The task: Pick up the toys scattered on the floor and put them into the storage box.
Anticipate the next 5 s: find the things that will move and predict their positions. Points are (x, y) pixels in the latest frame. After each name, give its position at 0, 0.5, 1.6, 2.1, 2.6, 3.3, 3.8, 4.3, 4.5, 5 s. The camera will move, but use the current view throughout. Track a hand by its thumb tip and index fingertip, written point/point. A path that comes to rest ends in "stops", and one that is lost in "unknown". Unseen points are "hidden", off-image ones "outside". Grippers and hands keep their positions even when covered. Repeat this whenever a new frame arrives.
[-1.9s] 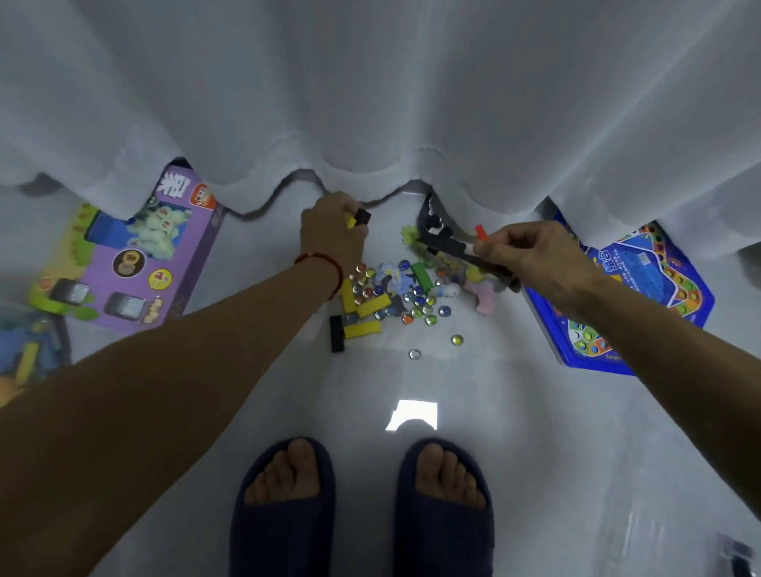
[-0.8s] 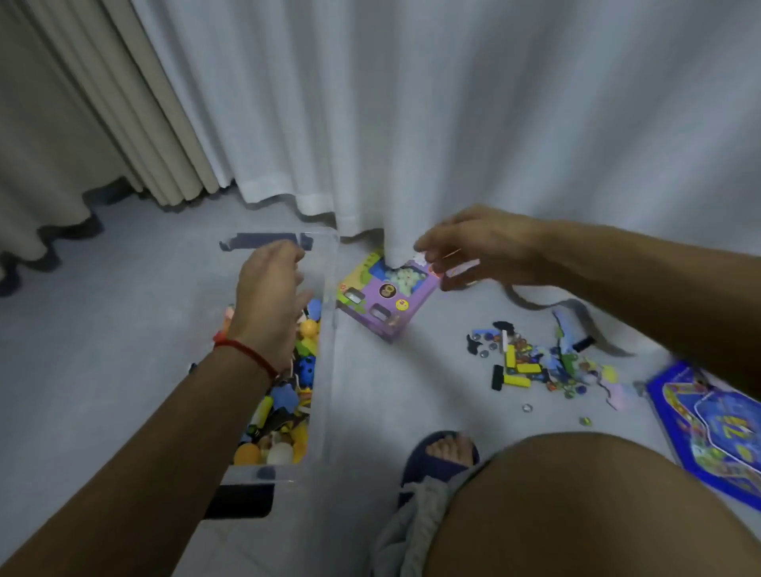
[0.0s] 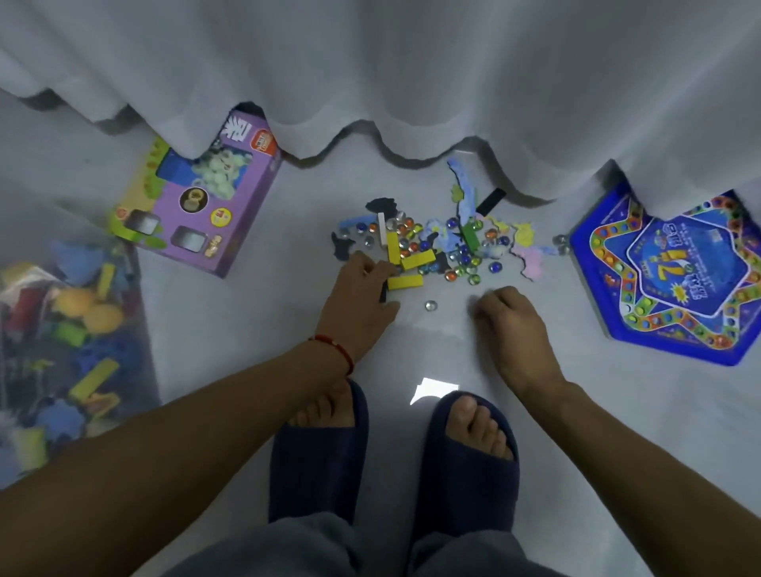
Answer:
black block: (384, 292) (382, 302) (409, 300) (441, 302) (456, 314) (242, 323) outside hidden hidden hidden
yellow block: (405, 282) (403, 292) (423, 300) (449, 299) (443, 301) (221, 344) outside hidden hidden hidden
handful of glass marbles: hidden hidden hidden hidden hidden (409, 333) outside hidden hidden hidden
left hand: (395, 305)/(390, 272) (392, 305)/(382, 296) (424, 316)/(416, 288) (441, 314)/(441, 289) (449, 308)/(475, 301) (218, 285)/(268, 275) outside (37, 277)/(96, 245) (324, 308)/(332, 287) (377, 282)/(360, 248)
right hand: (482, 320)/(480, 313) (432, 320)/(427, 309) (566, 259)/(565, 248) (590, 284)/(572, 282) (582, 302)/(591, 299) (399, 309)/(381, 315) outside (402, 217)/(407, 237) (525, 307)/(526, 293) (460, 291)/(499, 262)

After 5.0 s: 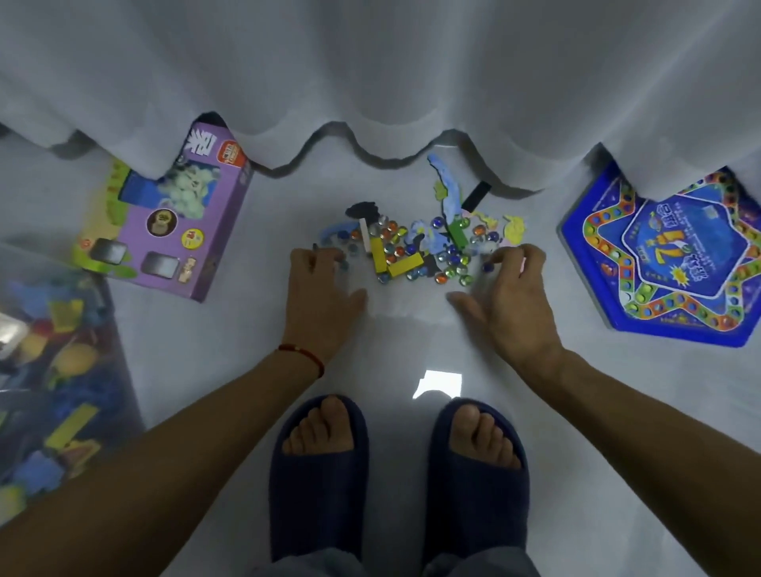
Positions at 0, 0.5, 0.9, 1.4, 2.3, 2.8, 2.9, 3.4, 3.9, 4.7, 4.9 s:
small dark animal cutout: (325, 258) (325, 258) (325, 258) (325, 258) (325, 258) (325, 258) (325, 258) (325, 258) (329, 263) (313, 278) (303, 284)
handful of glass marbles: (458, 275) (453, 276) (402, 328) (341, 355) outside hidden hidden hidden hidden hidden hidden
left hand: (365, 293)/(344, 258) (431, 296)/(425, 282) (396, 313)/(428, 318) (337, 324)/(366, 328) outside (30, 382)/(102, 364) (218, 347)/(237, 341) (352, 277)/(330, 235) (342, 268)/(332, 246) (315, 281)/(313, 270) (317, 280)/(311, 280)
right hand: (453, 295)/(491, 260) (459, 280)/(466, 267) (407, 333)/(405, 321) (375, 316)/(380, 305) outside (439, 236)/(459, 290) (519, 270)/(531, 294) (396, 291)/(382, 268) (378, 245)/(371, 245) (400, 270)/(377, 262) (400, 267)/(380, 262)

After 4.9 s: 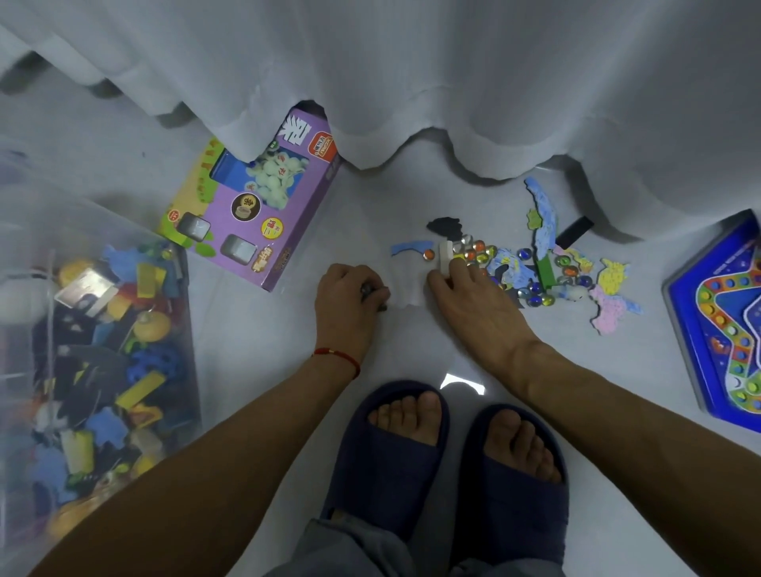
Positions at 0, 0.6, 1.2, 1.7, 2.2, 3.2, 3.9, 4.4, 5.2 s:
small dark animal cutout: (371, 293) (349, 353) outside hidden hidden hidden hidden hidden hidden
short blue cutout strip: (411, 247) (411, 247) (411, 247) (411, 247) (411, 247) (411, 247) (411, 247) (430, 242) (421, 277)
handful of glass marbles: hidden (519, 306) outside hidden hidden hidden hidden hidden hidden
left hand: (385, 291)/(380, 290) (349, 347)/(342, 343) outside outside (206, 281)/(182, 263) outside (427, 293)/(413, 253) (434, 274)/(429, 266) (389, 296)/(407, 284)
right hand: (476, 297)/(455, 286) (515, 280)/(492, 287) outside (185, 255)/(203, 264) (330, 318)/(311, 320) (178, 347)/(173, 362) (523, 348)/(523, 309) (496, 327)/(497, 320) (591, 310)/(631, 307)

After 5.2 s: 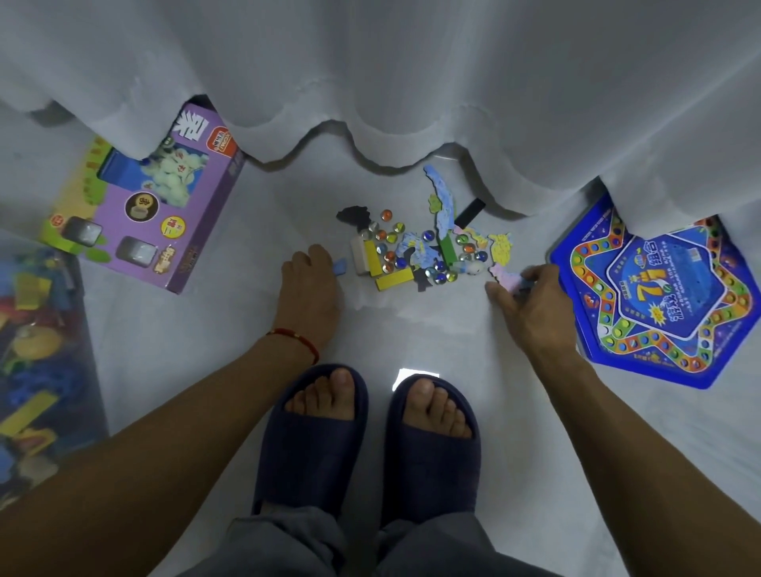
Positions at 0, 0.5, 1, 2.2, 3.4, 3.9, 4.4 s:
yellow block: (394, 278) (394, 278) (394, 278) (394, 278) (394, 278) (393, 279) (368, 272)
yellow block: (372, 257) (372, 257) (372, 257) (372, 257) (344, 261) (345, 270) (347, 279)
pink flat puzzle piece: (507, 278) (461, 340) outside hidden hidden hidden hidden
short blue cutout strip: (339, 267) (310, 313) outside hidden hidden hidden hidden
handful of glass marbles: hidden hidden hidden (434, 265) (437, 269) (473, 295) hidden
left hand: (307, 288)/(322, 273) (292, 330)/(309, 320) outside (388, 259)/(355, 233) (353, 266)/(347, 253) (382, 288)/(375, 273) (361, 278)/(358, 270)
right hand: (489, 282)/(523, 276) (449, 313)/(429, 347) unknown

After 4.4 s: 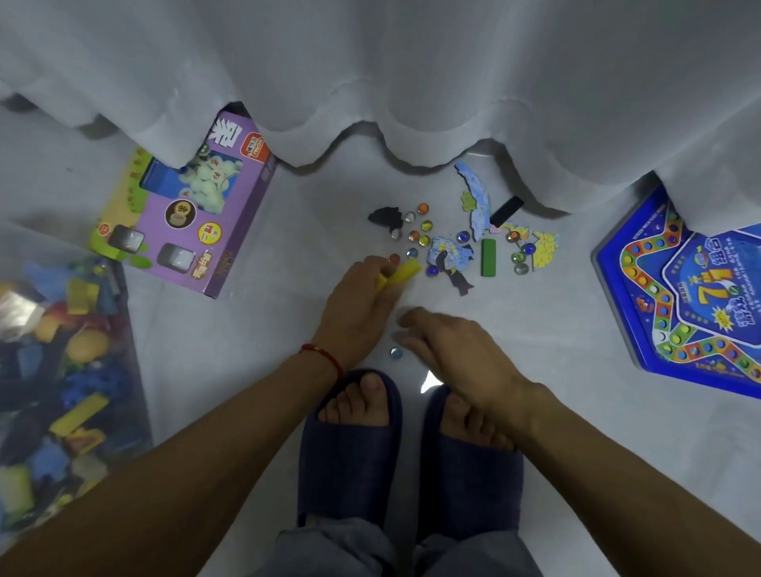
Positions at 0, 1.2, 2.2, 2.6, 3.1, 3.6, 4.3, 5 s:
green block: (489, 257) (489, 257) (489, 257) (486, 258) (505, 271) (472, 289) (351, 341) (321, 370)
blue glass marble: hidden hidden (434, 271) (434, 271) (434, 271) (434, 271) (434, 271) (353, 336)
left hand: (395, 282)/(392, 274) outside (408, 266)/(395, 233) (414, 262)/(408, 241) (400, 259)/(400, 253) (373, 300)/(362, 299) (289, 363)/(288, 360) (304, 396)/(310, 403)
right hand: (402, 337)/(405, 325) outside (482, 262)/(514, 244) (499, 270)/(504, 258) (507, 287)/(500, 287) (482, 294)/(460, 316) (357, 373)/(374, 374) (322, 383)/(351, 411)

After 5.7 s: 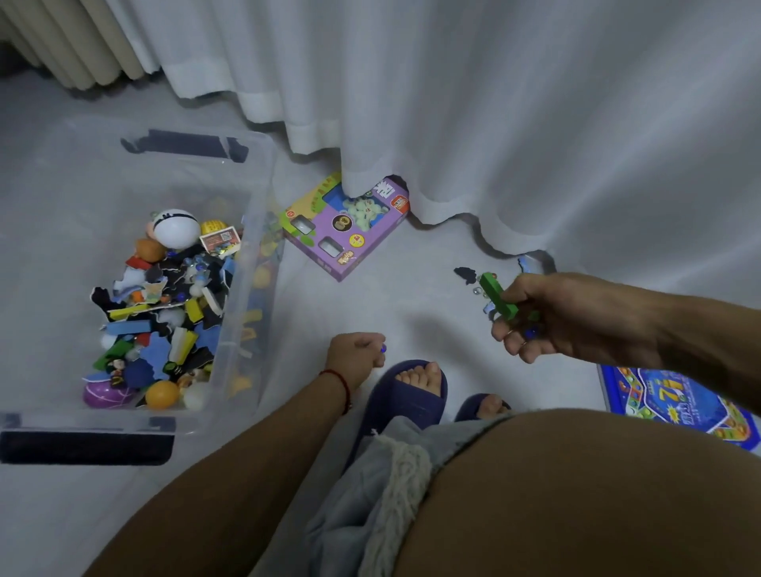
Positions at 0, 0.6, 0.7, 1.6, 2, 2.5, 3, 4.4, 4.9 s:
green block: (497, 295) (119, 288) hidden hidden hidden hidden hidden hidden hidden
black block: (547, 297) (547, 297) (547, 297) (547, 297) (547, 297) (547, 297) (550, 296) (179, 214) hidden
yellow flat puzzle piece: (560, 327) (560, 327) (560, 327) (548, 316) (549, 328) (544, 340) (568, 331) hidden hidden
rounded black cutout: (465, 275) hidden hidden (468, 276) (462, 276) (465, 290) (481, 303) hidden hidden
left hand: (376, 346)/(385, 343) (72, 264)/(99, 266) (118, 249)/(144, 251) (463, 283)/(468, 268) (467, 280)/(464, 269) (468, 290)/(466, 287) (482, 300)/(490, 304) (62, 172)/(95, 195) (456, 281)/(457, 269)
right hand: (498, 295)/(493, 315) (176, 232)/(187, 242) (247, 242)/(256, 254) (543, 320)/(561, 307) (547, 325)/(558, 323) (550, 345)/(555, 324) (570, 324)/(556, 299) (169, 156)/(191, 186) (537, 310)/(535, 308)

